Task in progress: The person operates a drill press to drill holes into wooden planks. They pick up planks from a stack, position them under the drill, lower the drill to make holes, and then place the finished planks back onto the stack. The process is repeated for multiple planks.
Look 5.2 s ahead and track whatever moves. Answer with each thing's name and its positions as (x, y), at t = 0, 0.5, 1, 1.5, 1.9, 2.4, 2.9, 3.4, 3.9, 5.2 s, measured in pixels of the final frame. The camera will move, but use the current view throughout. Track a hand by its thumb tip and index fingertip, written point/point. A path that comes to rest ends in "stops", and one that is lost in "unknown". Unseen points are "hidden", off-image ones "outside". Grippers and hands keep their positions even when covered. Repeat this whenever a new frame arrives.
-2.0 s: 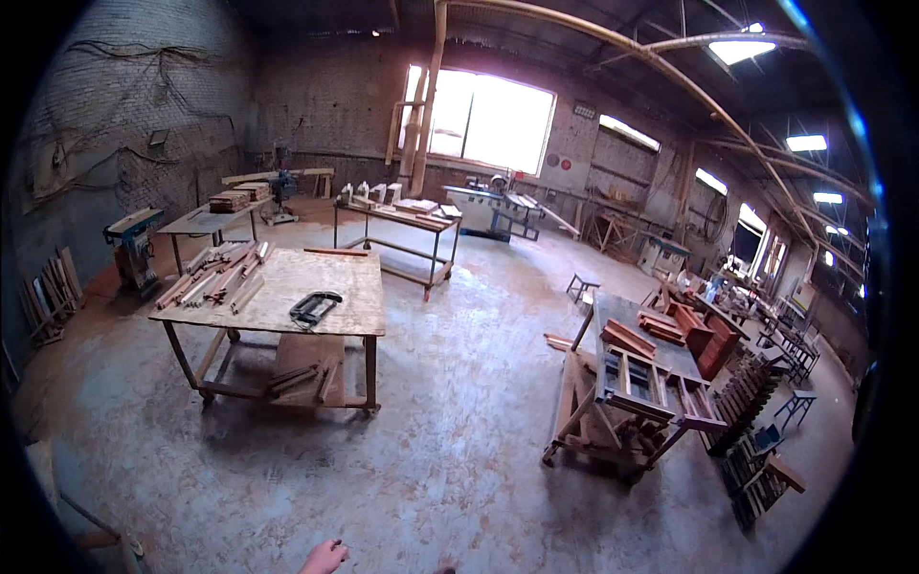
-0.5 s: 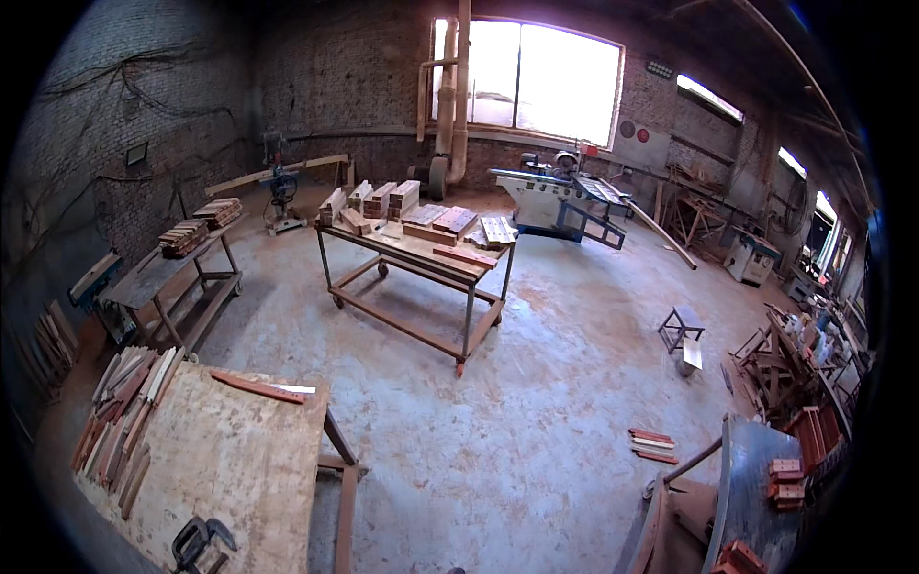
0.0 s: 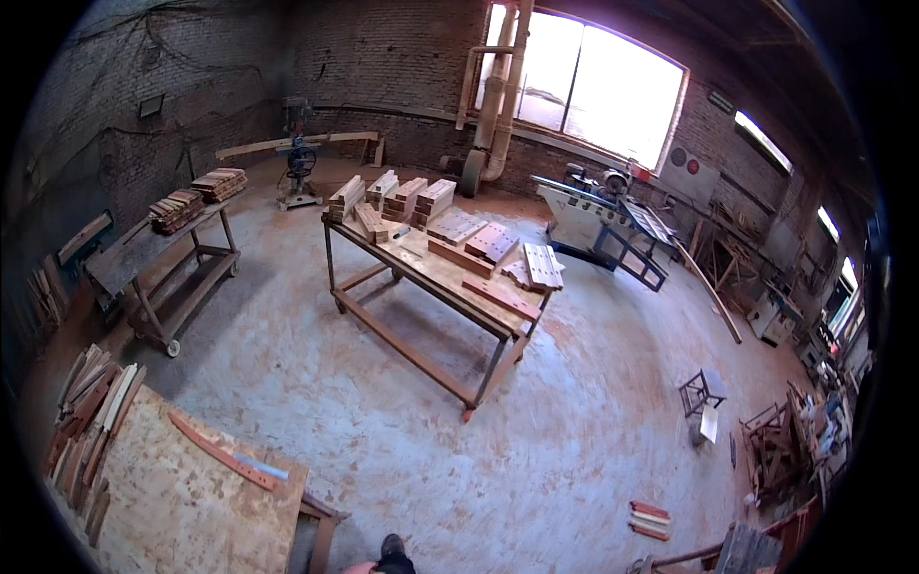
left hand: outside/(381, 568) (521, 430)/(523, 426) (569, 327)/(564, 344) (533, 234)/(531, 249) (524, 254)/(525, 268) (514, 248)/(516, 261) (520, 255)/(523, 266) (563, 281)/(560, 293) (577, 296)/(573, 306) (464, 508)/(459, 506)
right hand: outside (497, 484)/(496, 490) (433, 383)/(433, 386) (417, 326)/(416, 330) (404, 314)/(404, 320) (407, 307)/(411, 311) (406, 307)/(409, 313) (430, 325)/(430, 331) (453, 361)/(448, 365) outside

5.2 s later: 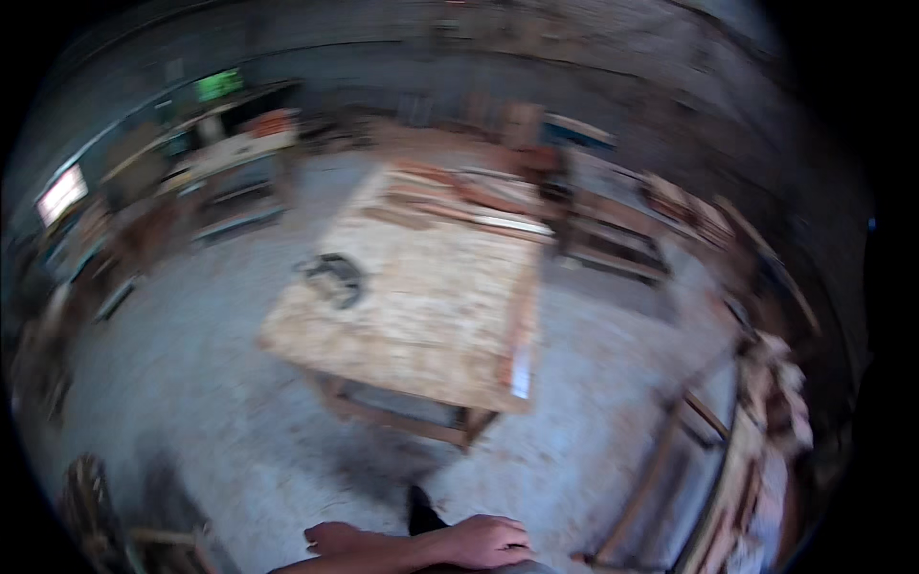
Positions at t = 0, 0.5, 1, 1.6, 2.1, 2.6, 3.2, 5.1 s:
left hand: (524, 557)/(523, 553) (347, 410)/(351, 412) (204, 332)/(218, 338) (123, 341)/(123, 347) (127, 325)/(129, 331) (121, 285)/(121, 287) (113, 230)/(114, 234) (92, 197)/(93, 199)
right hand: (313, 543)/(316, 537) (234, 505)/(246, 503) (159, 399)/(167, 400) (149, 310)/(152, 316) (213, 263)/(212, 262) (164, 234)/(163, 234) (136, 205)/(138, 207) (135, 192)/(136, 194)

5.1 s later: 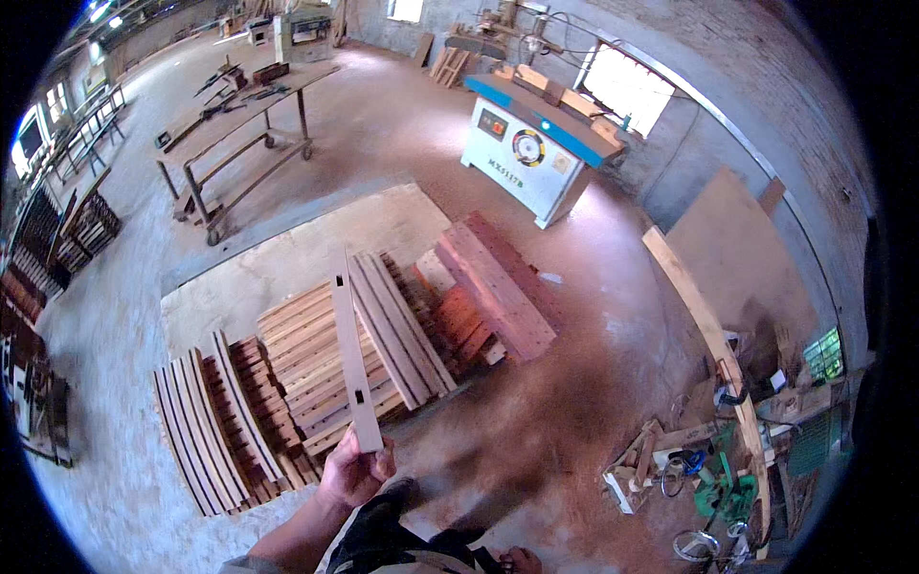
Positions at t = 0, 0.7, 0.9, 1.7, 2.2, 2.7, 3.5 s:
curved wooden plank with mortises: (353, 362) (659, 505) (679, 518) (733, 442) (738, 419) (737, 418) (740, 446)
left hand: (351, 439)/(371, 431) (626, 515)/(623, 511) (679, 509)/(671, 509) (746, 417)/(744, 418) (749, 395)/(748, 396) (749, 392)/(746, 395) (743, 426)/(737, 426)
right hand: (514, 549)/(507, 548) (684, 513)/(679, 509) (699, 521)/(695, 517) (743, 515)/(741, 508) (750, 541)/(749, 539) (736, 543)/(732, 542) (723, 544)/(719, 543)

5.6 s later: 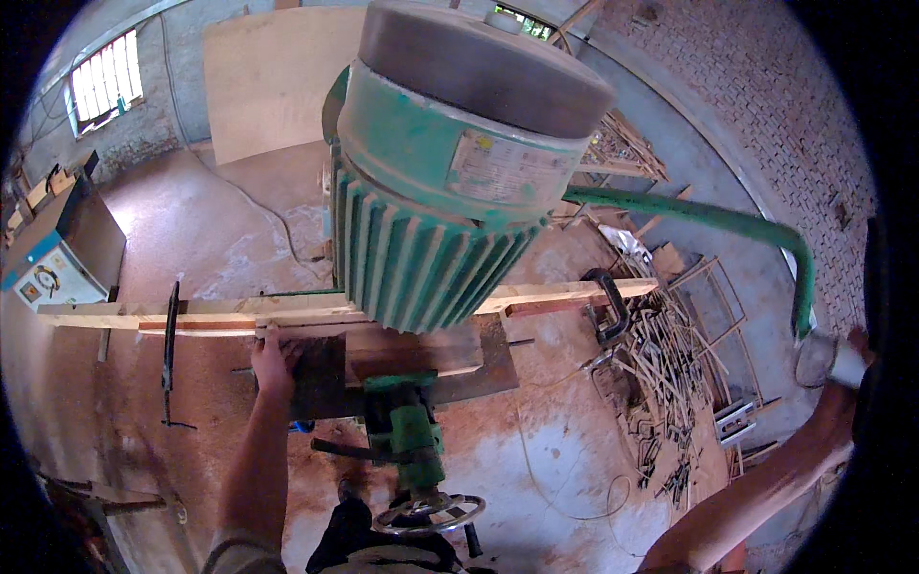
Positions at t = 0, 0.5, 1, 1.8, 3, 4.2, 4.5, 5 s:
curved wooden plank with mortises: (342, 324) (343, 325) (344, 326) (348, 325) (436, 319) (462, 322) stops
green drill press lever with white grip: hidden (698, 320) (611, 376) (706, 46) (706, 46) (720, 45) (753, 171) (701, 340)
left hand: (279, 323)/(282, 323) (274, 323)/(278, 324) (274, 322)/(278, 324) (264, 328)/(264, 329) (348, 325)/(343, 308) (305, 383)/(304, 380) stops

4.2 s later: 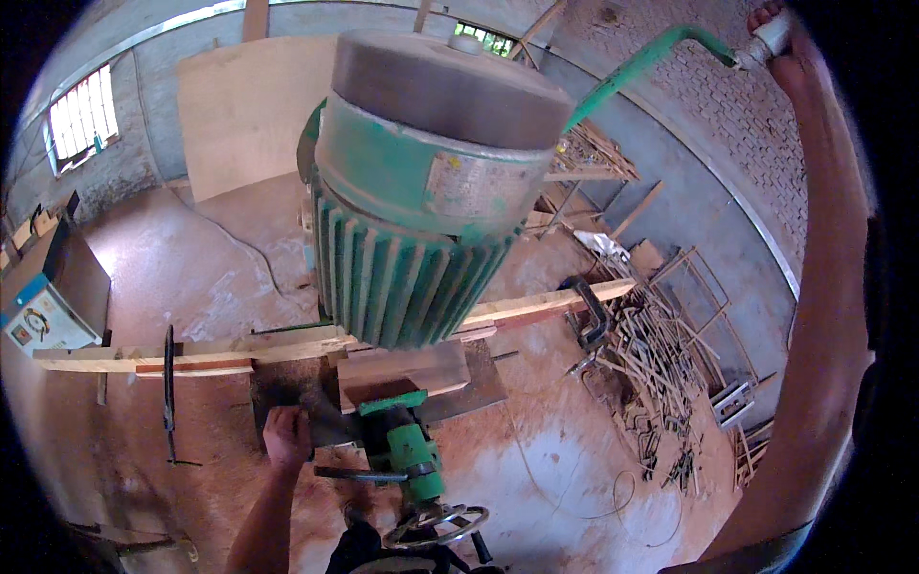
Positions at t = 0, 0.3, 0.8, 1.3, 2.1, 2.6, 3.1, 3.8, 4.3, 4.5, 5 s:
curved wooden plank with mortises: (431, 343) (431, 343) (431, 343) (431, 343) (431, 343) (419, 334) (485, 316) outside hidden hidden hidden
green drill press lever with white grip: (653, 52) (690, 166) (651, 326) (602, 378) (580, 103) (580, 103) (580, 103) (580, 103) hidden hidden hidden
black vise locking handle: (356, 475) (356, 475) (356, 475) (356, 475) (341, 474) (407, 461) (469, 443) hidden hidden hidden hidden
left hand: (293, 416)/(292, 413) (291, 416)/(291, 413) (292, 416)/(289, 411) (289, 415)/(289, 409) (266, 455)/(285, 444) (483, 463)/(485, 425) (380, 524)/(361, 498) outside unknown

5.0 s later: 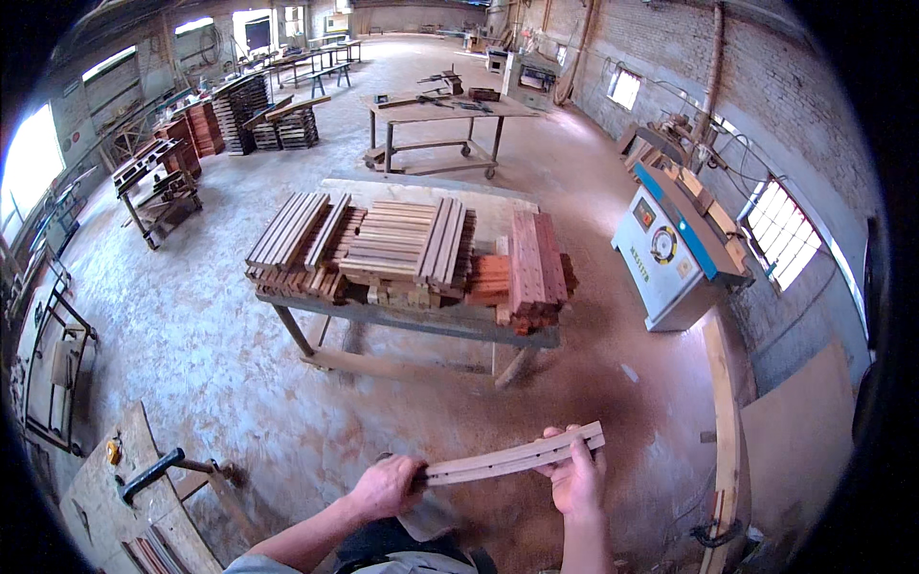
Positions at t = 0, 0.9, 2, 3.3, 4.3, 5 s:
curved wooden plank with mortises: (510, 459) (333, 216) (322, 213) hidden hidden hidden
curved wooden plank with mortises: (327, 230) (327, 230) (332, 218) (531, 470) outside outside
left hand: (424, 485)/(425, 465) (334, 252)/(325, 246) (325, 252)/(314, 233) (418, 448)/(439, 443) outside outside
right hand: (578, 437)/(574, 428) (503, 418)/(499, 420) (483, 438)/(478, 441) (554, 513)/(557, 497) unknown

